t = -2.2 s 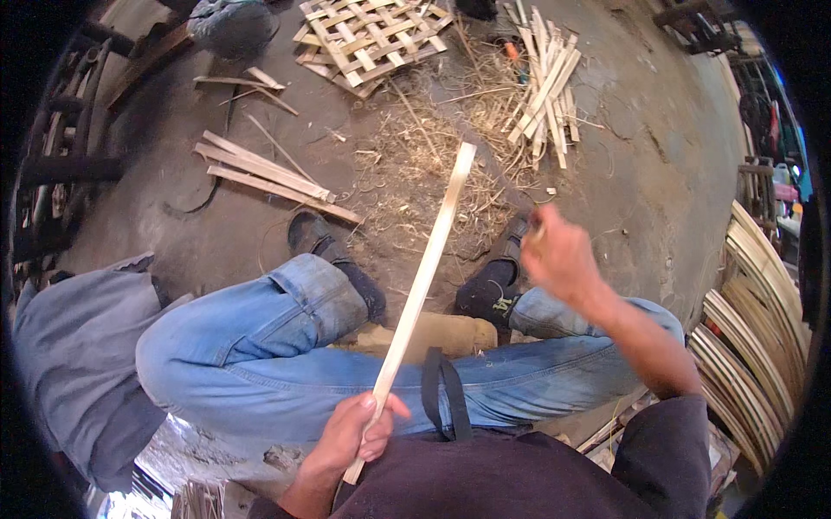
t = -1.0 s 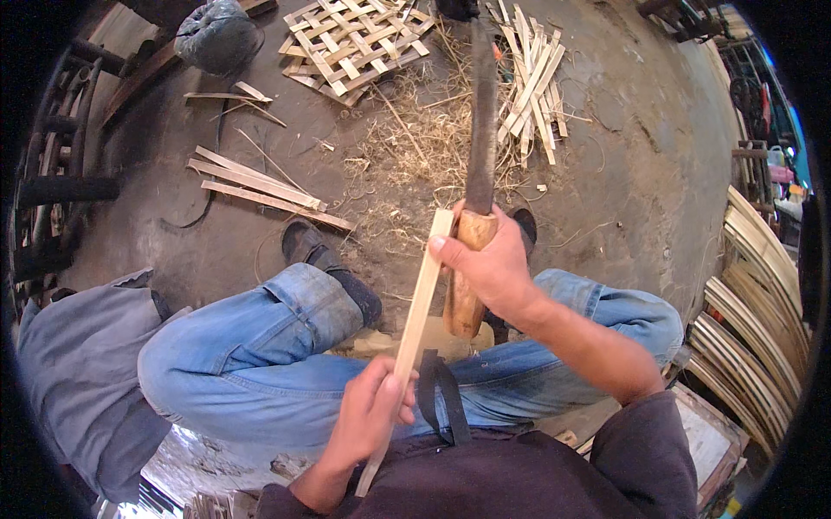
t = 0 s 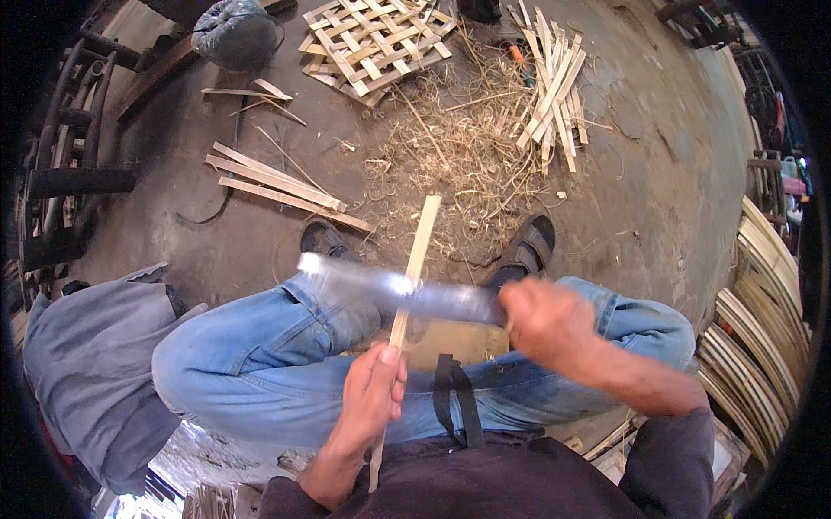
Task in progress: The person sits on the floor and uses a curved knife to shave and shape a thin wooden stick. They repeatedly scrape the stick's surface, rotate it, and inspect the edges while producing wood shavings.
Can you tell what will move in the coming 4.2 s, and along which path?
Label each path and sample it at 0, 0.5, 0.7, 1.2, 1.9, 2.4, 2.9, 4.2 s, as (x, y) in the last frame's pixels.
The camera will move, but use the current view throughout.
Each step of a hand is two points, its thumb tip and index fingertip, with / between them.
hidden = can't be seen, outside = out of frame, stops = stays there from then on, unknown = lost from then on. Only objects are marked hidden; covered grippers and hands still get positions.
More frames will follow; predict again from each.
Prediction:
curved knife with wooden handle: (441, 300) (461, 238) (430, 301) (466, 257) (546, 103) (425, 251) (484, 190) (514, 166)
pale smooth bamboo strip: (397, 331) (401, 334) (403, 332) (402, 335) (457, 263) (417, 232) (411, 241) (459, 286)
left hand: (389, 341)/(402, 374) (397, 350)/(418, 362) (398, 348)/(422, 356) (396, 351)/(420, 361) (393, 421)/(414, 409) (381, 377)/(400, 385) (376, 389)/(387, 407) (420, 391)/(428, 374)
right hand: (512, 311)/(516, 304) (530, 260)/(532, 256) (507, 314)/(503, 309) (515, 296)/(524, 284) (502, 119)/(519, 119) (483, 279)/(493, 275) (543, 221)/(544, 218) (467, 204)/(484, 193)

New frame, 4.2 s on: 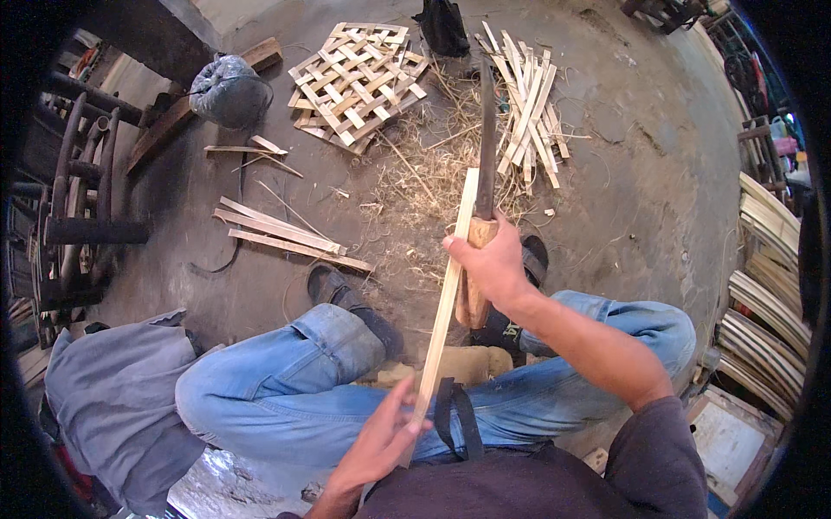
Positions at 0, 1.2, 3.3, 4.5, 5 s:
curved knife with wooden handle: (484, 195) (455, 274) (453, 241) (423, 341) (445, 253)
pale smooth bamboo strip: (444, 311) (399, 333) (415, 381) (395, 363) (396, 363)
left hand: (415, 409)/(427, 395) (390, 401)/(404, 389) (406, 395)/(425, 397) (380, 372)/(401, 361) (382, 370)/(419, 378)
right hand: (444, 237)/(462, 224) (518, 285)/(518, 277) (439, 303)/(453, 275) (487, 343)/(488, 331) (497, 297)/(497, 284)

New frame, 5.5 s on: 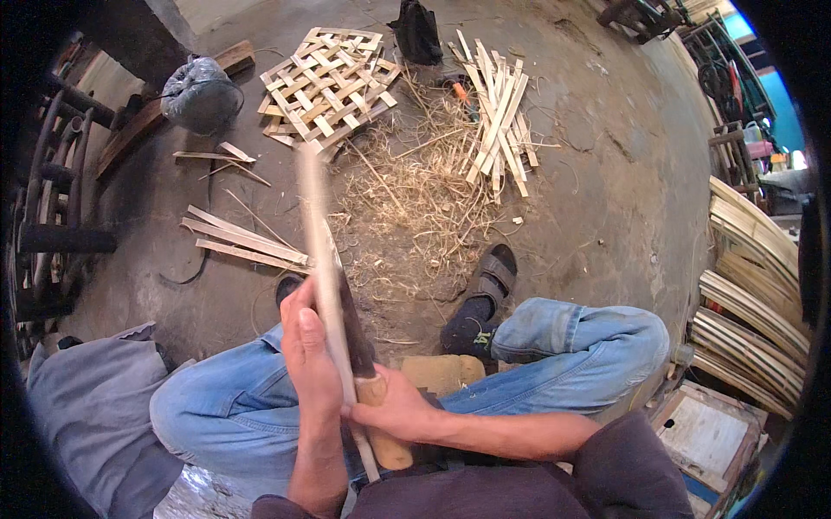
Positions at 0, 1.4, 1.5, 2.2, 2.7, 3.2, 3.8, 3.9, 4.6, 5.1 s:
curved knife with wooden handle: (357, 348) (524, 227) (519, 224) (508, 234) (458, 280) (451, 276) (457, 265) (444, 258) (393, 235) (383, 219)
pale smooth bamboo strip: (332, 318) (503, 129) stops
rough speckled bamboo strip: (253, 257) (248, 222) (262, 147) (336, 168) (383, 251) (404, 273) (350, 236) (317, 213) (292, 166) (287, 183)
left hand: (294, 310)/(308, 281) (294, 201)/(291, 193) (268, 154)/(262, 148) (309, 134)/(301, 138) (324, 147)/(327, 159) (330, 183)/(320, 168) (379, 232)/(374, 227) (353, 217)/(349, 215) (310, 151)/(321, 165) (303, 164)/(314, 177)
right hand: (343, 403)/(350, 382) (510, 272)/(514, 258) (506, 273)/(511, 259) (496, 282)/(501, 267) (450, 335)/(453, 320) (435, 324)/(439, 309) (440, 286)/(448, 285) (437, 285)/(446, 280) (399, 270)/(409, 256) (386, 243)/(393, 236)

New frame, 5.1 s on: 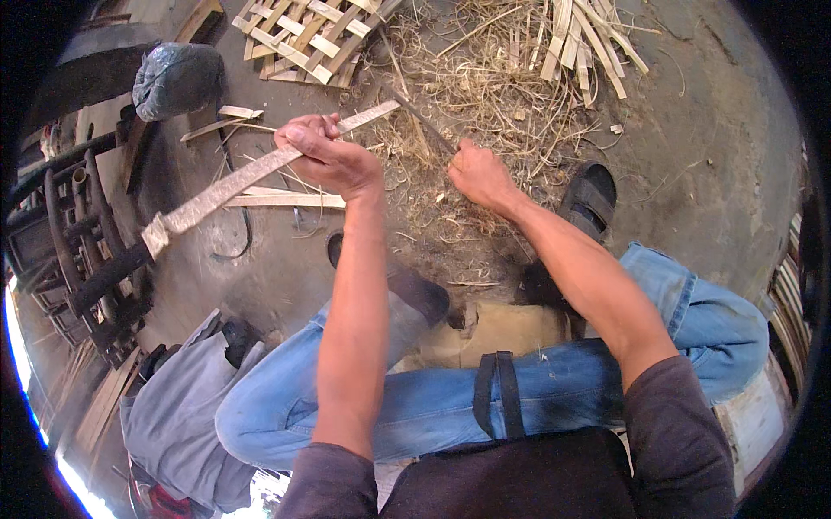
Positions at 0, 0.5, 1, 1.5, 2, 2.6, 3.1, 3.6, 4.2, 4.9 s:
curved knife with wooden handle: (439, 138) (447, 103) (399, 153) (453, 289) (476, 281) (522, 235) (525, 232) (503, 339) (518, 258) (567, 166)
rough speckled bamboo strip: (273, 162) (338, 235) (377, 319) (412, 386) (446, 392) (459, 403) (457, 403) (460, 391) (461, 381) (454, 378)
left hand: (282, 130)/(312, 132) (337, 211)/(344, 197) (377, 307)/(399, 280) (418, 376)/(438, 376) (458, 379)/(457, 395) (473, 383)/(469, 399) (471, 383)/(466, 400) (471, 382)/(464, 400) (474, 377)/(467, 391) (463, 373)/(461, 388)
right hand: (447, 169)/(455, 156) (412, 118)/(410, 127) (377, 227)/(389, 188) (523, 277)/(515, 257) (552, 287)/(547, 277) (578, 261)/(580, 257) (590, 256)/(594, 251) (564, 330)/(563, 324) (580, 279)/(576, 274) (623, 226)/(624, 215)

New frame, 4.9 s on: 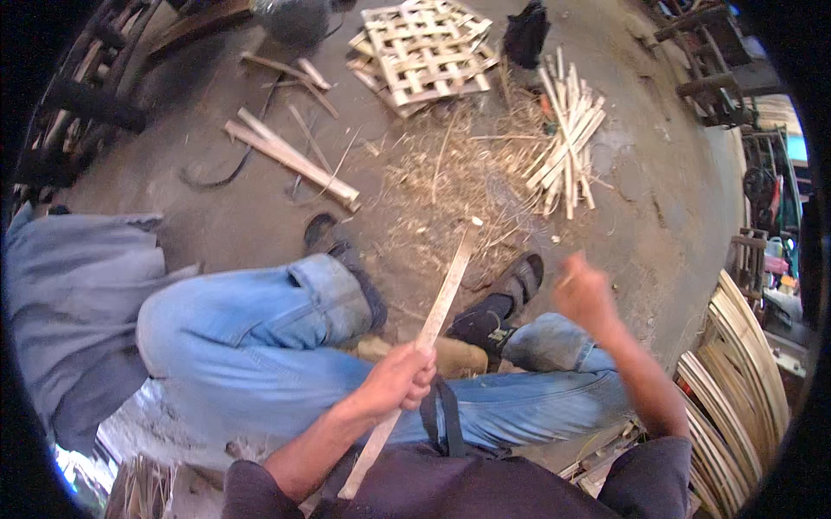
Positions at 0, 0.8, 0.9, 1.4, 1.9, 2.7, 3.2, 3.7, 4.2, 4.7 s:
curved knife with wooden handle: (535, 234) (533, 231) (522, 219) (615, 48) (496, 112) (483, 254) (476, 255) (480, 248) (493, 269) (479, 278)
rough speckled bamboo strip: (419, 353) (433, 346) (434, 343) (513, 127) (469, 163) (457, 171) (457, 170) (459, 172) (458, 170) (445, 170)
left hand: (430, 348)/(423, 364) (439, 351)/(443, 367) (435, 340)/(449, 351) (472, 195)/(467, 178) (477, 162)/(476, 144) (434, 171)/(418, 149) (434, 173)/(418, 150) (437, 172)/(422, 151) (435, 168)/(422, 148) (418, 163)/(404, 146)
right hand: (560, 280)/(562, 273) (501, 248)/(508, 244) (485, 241)/(493, 235) (540, 62)/(535, 53) (463, 185)/(478, 165) (507, 332)/(506, 301) (505, 328)/(508, 300) (504, 320)/(509, 291) (509, 318)/(510, 291) (484, 290)/(487, 272)

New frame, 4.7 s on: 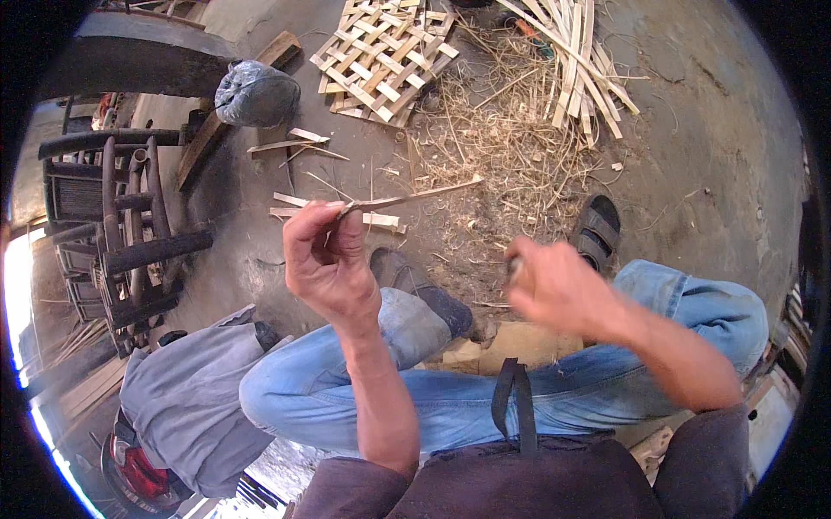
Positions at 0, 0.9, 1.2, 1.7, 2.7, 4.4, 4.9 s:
curved knife with wooden handle: (512, 269) (486, 231) (489, 222) (521, 142) (478, 236) (495, 333) (484, 336)
rough speckled bamboo strip: (390, 201) (429, 278) (421, 279) (383, 208) (445, 349) (480, 322) (471, 357)
left hand: (360, 211)/(335, 208) (284, 228)/(273, 195) (281, 221)/(269, 185) (417, 225)/(419, 203) (446, 349)/(468, 347) (467, 371)/(469, 381) (466, 390)/(471, 402)
right hand: (517, 281)/(522, 257) (489, 288)/(498, 271) (488, 300)/(494, 275) (497, 208)/(508, 192) (536, 269)/(527, 254) (545, 339)/(549, 328) (549, 309)/(551, 298)

